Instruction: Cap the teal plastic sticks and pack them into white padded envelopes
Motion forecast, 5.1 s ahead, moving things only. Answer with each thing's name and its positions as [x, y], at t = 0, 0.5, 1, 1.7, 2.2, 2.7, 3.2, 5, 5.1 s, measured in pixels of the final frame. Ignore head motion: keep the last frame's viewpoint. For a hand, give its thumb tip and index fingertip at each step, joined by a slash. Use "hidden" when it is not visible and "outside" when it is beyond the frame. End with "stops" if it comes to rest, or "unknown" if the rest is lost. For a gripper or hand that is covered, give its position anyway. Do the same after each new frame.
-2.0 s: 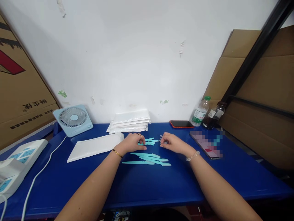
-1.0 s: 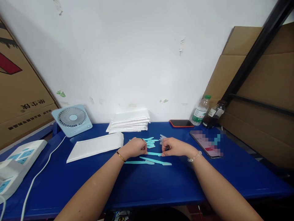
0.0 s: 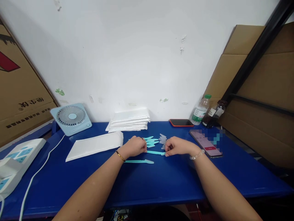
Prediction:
teal plastic stick: [138, 161] [138, 161] [147, 149] [152, 153] [144, 144] [149, 147] [150, 154] stops
left hand: [146, 150]/[144, 152] [140, 160]/[140, 153] [148, 151]/[146, 152] [149, 153]/[151, 153] [146, 144]/[146, 149] [149, 148]/[147, 155] [143, 147]/[142, 148] [145, 146]/[144, 150] [145, 146]/[144, 149]
right hand: [166, 155]/[168, 154] [167, 142]/[168, 144] [157, 150]/[159, 152] [166, 153]/[165, 154] [166, 139]/[166, 142] [160, 147]/[160, 148] [166, 147]/[165, 147] outside [189, 215]/[180, 205]

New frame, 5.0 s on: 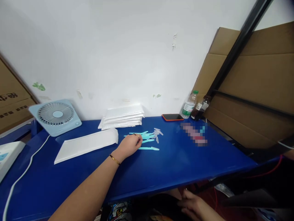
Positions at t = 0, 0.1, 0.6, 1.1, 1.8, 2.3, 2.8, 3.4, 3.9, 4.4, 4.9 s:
teal plastic stick: hidden hidden hidden [138, 132] [140, 133] [140, 133] [141, 133] [144, 153] stops
small clear plastic cap: hidden [185, 190] [156, 126] [154, 130] [153, 131] [154, 129] [152, 133] [152, 161] stops
left hand: [141, 140]/[140, 144] [141, 140]/[140, 143] [138, 136]/[138, 139] [139, 134]/[139, 137] [140, 134]/[140, 138] [140, 134]/[139, 137] [141, 135]/[140, 139] [141, 141]/[142, 138] [138, 137]/[137, 139] [138, 134]/[136, 137] [140, 135]/[138, 138]
right hand: [183, 209]/[178, 211] [183, 195]/[176, 189] [158, 122]/[156, 119] [156, 130]/[154, 130] [154, 131]/[154, 130] [156, 129]/[156, 128] [154, 134]/[153, 133] [160, 140]/[158, 141] [160, 134]/[160, 136] [160, 132]/[160, 134] [158, 134]/[156, 135]

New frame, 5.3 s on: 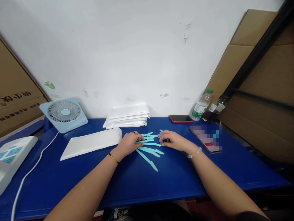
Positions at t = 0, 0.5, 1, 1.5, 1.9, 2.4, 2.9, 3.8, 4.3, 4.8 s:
right hand: [163, 144]/[161, 143] [166, 144]/[167, 145] [166, 141]/[167, 143] [164, 141]/[166, 142] [162, 144]/[163, 144] [169, 135]/[170, 137] [167, 134]/[167, 136] [162, 133]/[162, 133] stops

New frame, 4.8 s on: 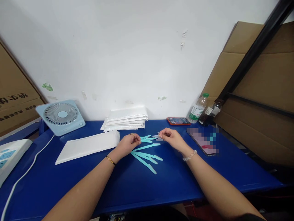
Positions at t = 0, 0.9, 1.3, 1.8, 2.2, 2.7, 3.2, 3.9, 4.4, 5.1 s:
left hand: [141, 142]/[140, 143] [137, 142]/[138, 141] [137, 142]/[136, 144] [138, 140]/[137, 142] [142, 146]/[140, 147] [135, 137]/[134, 141] [137, 136]/[136, 140] [135, 142]/[134, 144] [137, 138]/[136, 139] [138, 138]/[136, 140]
right hand: [160, 135]/[160, 136] [165, 136]/[163, 137] [161, 140]/[161, 141] [159, 139]/[159, 141] [157, 142]/[156, 144] [161, 137]/[160, 139] [159, 138]/[158, 139] [162, 135]/[164, 135] [161, 134]/[161, 134] [161, 131]/[161, 133]

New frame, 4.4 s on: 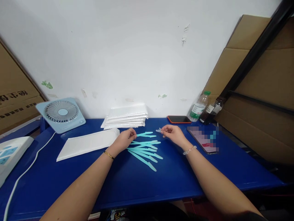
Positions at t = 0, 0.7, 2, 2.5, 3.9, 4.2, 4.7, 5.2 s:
white padded envelope: [88, 144] [88, 144] [88, 144] [88, 144] [88, 144] [88, 144] [88, 144] [116, 143]
bunch of teal plastic sticks: [144, 151] [144, 151] [144, 151] [144, 151] [145, 152] [148, 152] [149, 145] [158, 134]
left hand: [137, 136]/[136, 137] [138, 136]/[136, 138] [135, 137]/[136, 140] [135, 137]/[136, 140] [141, 156]/[142, 151] [144, 156]/[144, 151] [126, 157]/[128, 127] [121, 144]/[122, 141]
right hand: [161, 132]/[161, 132] [161, 129]/[161, 131] [162, 136]/[161, 136] [161, 136]/[159, 138] [152, 156]/[148, 153] [155, 154]/[150, 150] [160, 145]/[157, 144] [161, 140]/[164, 141]

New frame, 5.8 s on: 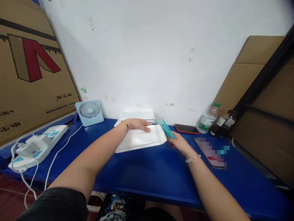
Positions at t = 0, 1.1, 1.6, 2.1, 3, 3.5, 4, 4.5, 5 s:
white padded envelope: [140, 138] [128, 150] [128, 150] [128, 150] [130, 148] [147, 141] [144, 139] [144, 137] [149, 144]
bunch of teal plastic sticks: [168, 130] [174, 138] [169, 137] [164, 143] [170, 137] [176, 123] hidden hidden hidden
left hand: [151, 132]/[152, 133] [179, 151]/[175, 137] [166, 153]/[160, 130] [170, 148]/[166, 154] [139, 155]/[133, 136] [147, 147]/[148, 137] [152, 142]/[143, 127] [148, 147]/[143, 124] [152, 144]/[151, 136]
right hand: [165, 137]/[167, 138] [166, 134]/[168, 138] [164, 132]/[165, 132] [160, 133]/[155, 125] [167, 127]/[167, 131] [174, 113]/[172, 118] [141, 119]/[141, 114] [150, 141]/[150, 116] [153, 128]/[150, 121]

